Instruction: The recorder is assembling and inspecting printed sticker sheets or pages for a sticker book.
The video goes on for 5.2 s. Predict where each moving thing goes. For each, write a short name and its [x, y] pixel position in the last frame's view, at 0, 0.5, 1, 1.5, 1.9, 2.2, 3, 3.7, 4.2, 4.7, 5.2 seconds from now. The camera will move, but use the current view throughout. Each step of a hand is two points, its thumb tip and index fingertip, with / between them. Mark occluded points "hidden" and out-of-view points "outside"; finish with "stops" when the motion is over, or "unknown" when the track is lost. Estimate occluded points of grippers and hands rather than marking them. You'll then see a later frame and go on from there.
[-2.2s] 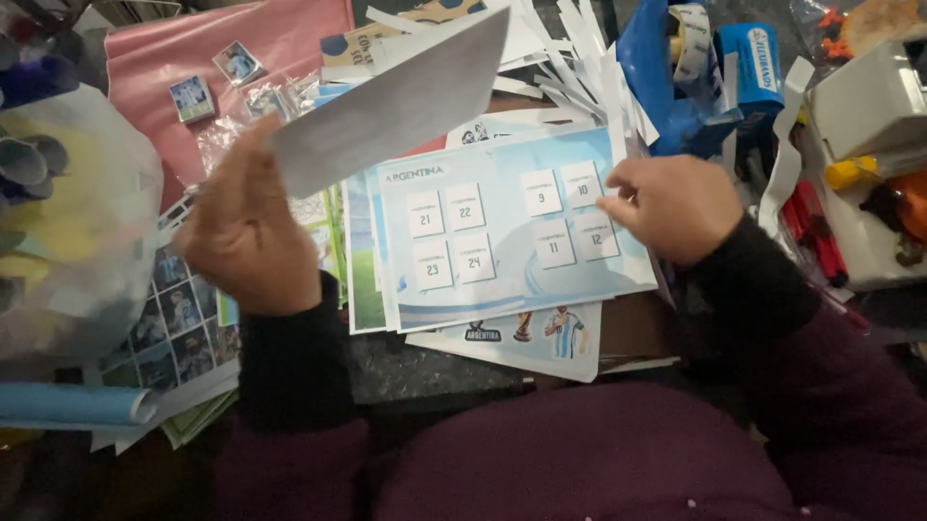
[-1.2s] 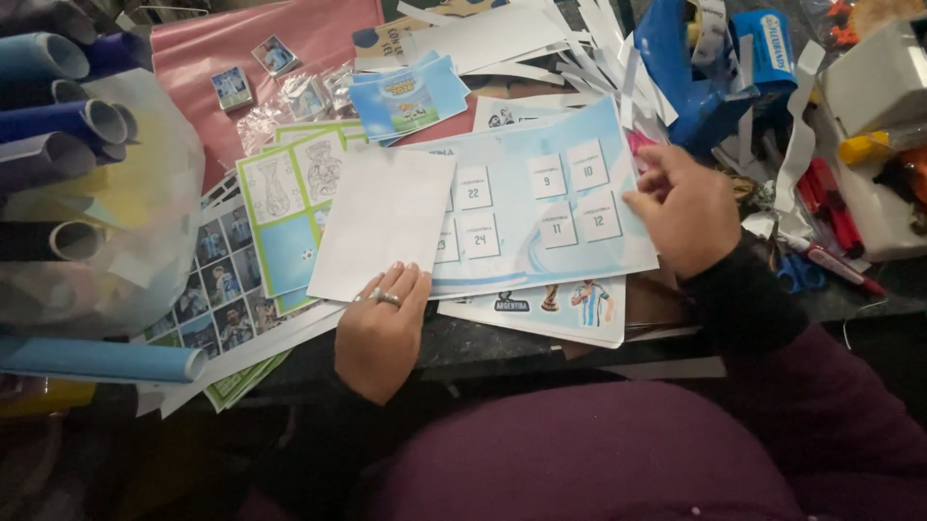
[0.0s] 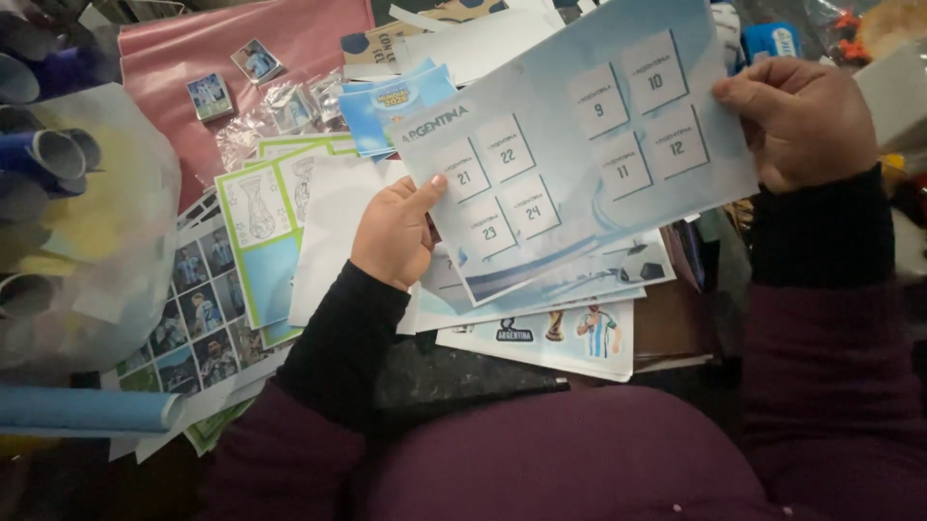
Argentina album page, slots 21–24 and 9–12: [568, 152] [566, 143] [511, 169] [486, 166] [521, 202] [517, 198] [499, 217] [484, 247] [482, 252] [486, 263] [482, 242]
left hand: [436, 175]/[453, 181] [431, 176]/[452, 182] [448, 184]/[472, 183] [444, 193]/[469, 183] [464, 214]/[487, 209] [460, 210]/[481, 196] [443, 198]/[458, 187] [415, 179]/[422, 127] [409, 173]/[417, 145] [416, 175]/[430, 133] [403, 169]/[417, 131]
right hand: [729, 83]/[725, 96] [712, 90]/[712, 104] [557, 172]/[561, 176] [479, 224]/[504, 172] [526, 200]/[540, 120] [522, 194]/[535, 124] [546, 153]/[550, 121] [512, 188]/[502, 153] [497, 194]/[499, 144] [543, 133]/[536, 136] [530, 147]/[519, 161]

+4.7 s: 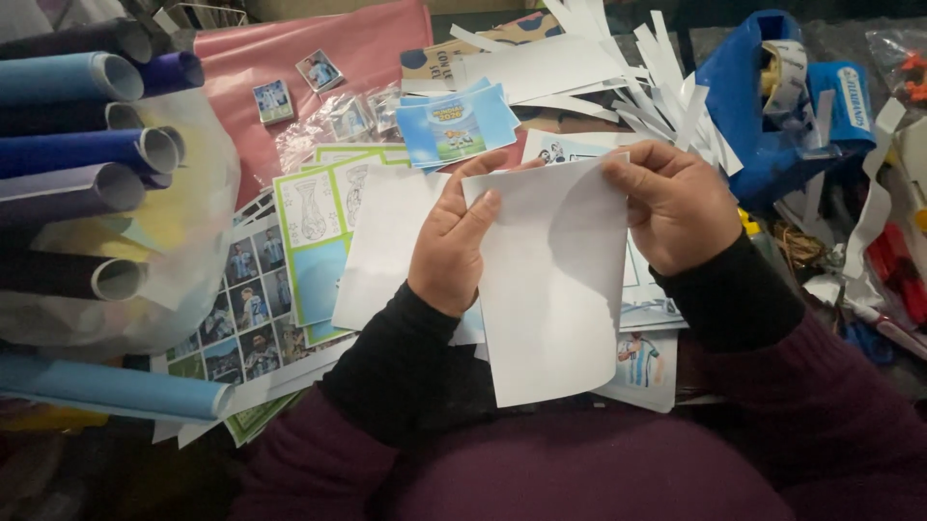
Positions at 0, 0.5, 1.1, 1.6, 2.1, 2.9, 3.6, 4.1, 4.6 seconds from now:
Argentina album page, slots 21–24 and 9–12: [550, 282] [546, 261] [505, 222] [476, 198] [469, 189] [542, 213] [537, 275] [530, 269] [539, 259]
left hand: [496, 194]/[511, 154] [483, 187]/[497, 152] [431, 166]/[437, 131] [390, 153]/[392, 117] [380, 156]/[384, 117] [450, 215]/[455, 197] [503, 244]/[504, 200] [532, 242]/[497, 186] [535, 244]/[489, 189]
right hand: [619, 161]/[611, 163] [603, 173]/[589, 186] [568, 226]/[567, 231] [582, 248]/[584, 248] [579, 233]/[582, 242] [639, 194]/[639, 201] [530, 285]/[521, 222] [554, 299]/[566, 226] [614, 268]/[610, 252]

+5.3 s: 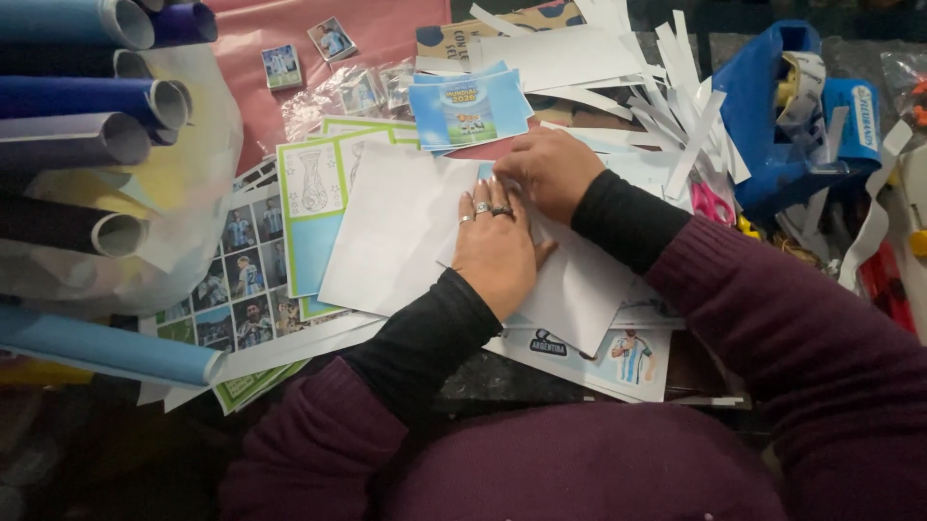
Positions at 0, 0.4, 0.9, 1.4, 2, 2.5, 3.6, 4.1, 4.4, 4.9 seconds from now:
Argentina album page, slots 21–24 and 9–12: [553, 268] [563, 269] [562, 265] [569, 266] [565, 263] [562, 269] [559, 253] [524, 215] [454, 239] [438, 211]
Argentina album page, slots 5–8 and 25–28: [637, 289] [637, 289] [637, 289] [637, 289] [637, 289] [637, 289] [637, 289] [637, 289] [637, 289] [579, 235]
left hand: [551, 241]/[507, 182] [554, 243]/[511, 183] [555, 243]/[512, 186] [553, 244]/[512, 187] [550, 246]/[509, 188] [552, 245]/[508, 188] [519, 210]/[482, 154] [429, 135]/[420, 100] [439, 143]/[422, 112] [521, 323]/[539, 259]
right hand: [514, 176]/[502, 174] [539, 185]/[528, 183] [603, 220]/[584, 216] [681, 264]/[655, 254] [630, 238]/[608, 229] [546, 193]/[531, 193] [577, 267]/[602, 204] [585, 218]/[583, 191] [498, 256]/[497, 204] [640, 199]/[659, 162]

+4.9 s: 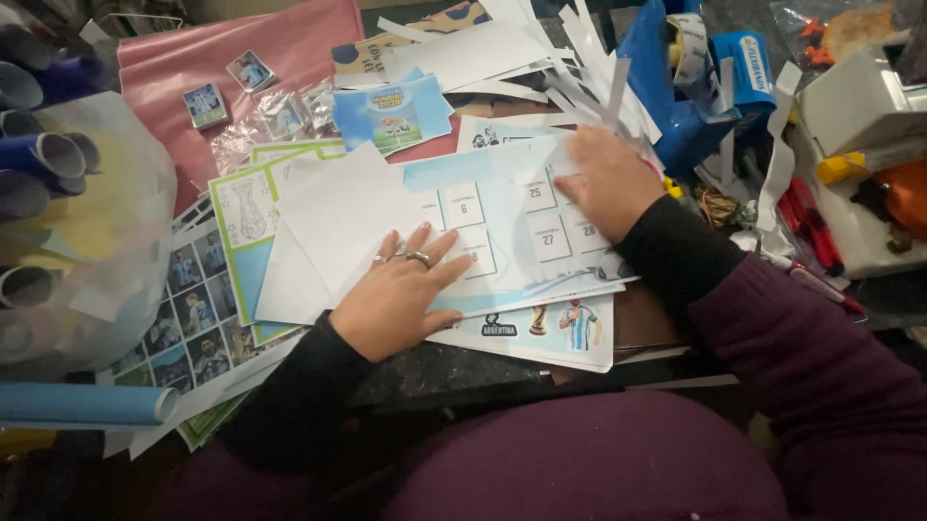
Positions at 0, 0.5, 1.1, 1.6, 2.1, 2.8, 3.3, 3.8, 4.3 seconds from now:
Argentina album page, slots 5–8 and 25–28: [504, 229] [506, 222] [505, 219] [572, 152] [636, 88] [534, 107] [523, 148] [513, 152] [516, 155]
left hand: [457, 323]/[464, 258] [457, 319]/[460, 259] [455, 320]/[452, 257] [456, 318]/[438, 240] [500, 135]/[487, 97] [478, 154]/[501, 151] [483, 165]/[504, 155] [488, 172]/[503, 149] [495, 175]/[504, 150]
right hand: [554, 186]/[565, 148] [560, 165]/[579, 124] [592, 160]/[600, 130] unknown

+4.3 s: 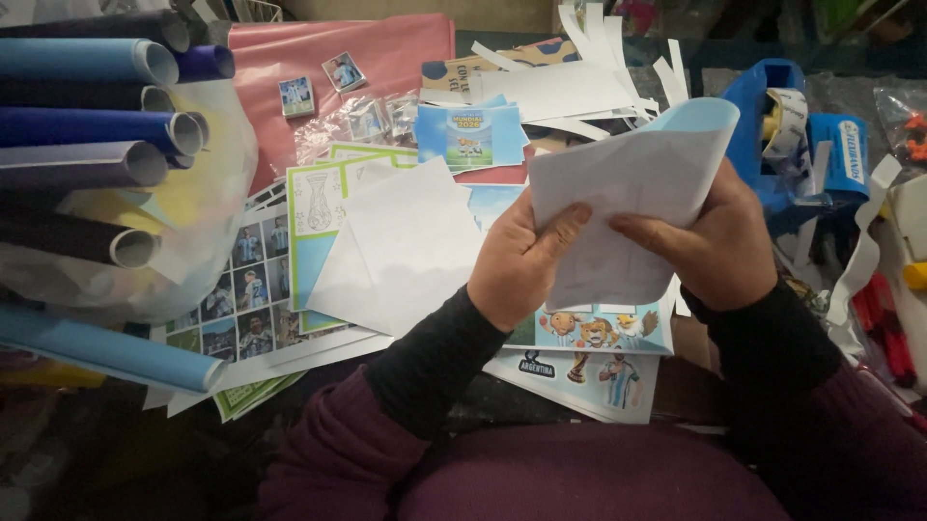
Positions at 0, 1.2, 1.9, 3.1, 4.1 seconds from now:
Argentina album page, slots 5–8 and 25–28: [623, 207] [609, 218] [616, 219] [625, 256] [627, 248]
left hand: [580, 214]/[590, 188] [568, 216]/[578, 172] [561, 202]/[581, 182] [536, 227]/[573, 195] [555, 219]/[572, 177]
right hand: [618, 223]/[650, 155] [613, 227]/[636, 166] [614, 225]/[628, 173] [646, 233]/[647, 179] [646, 226]/[653, 179]

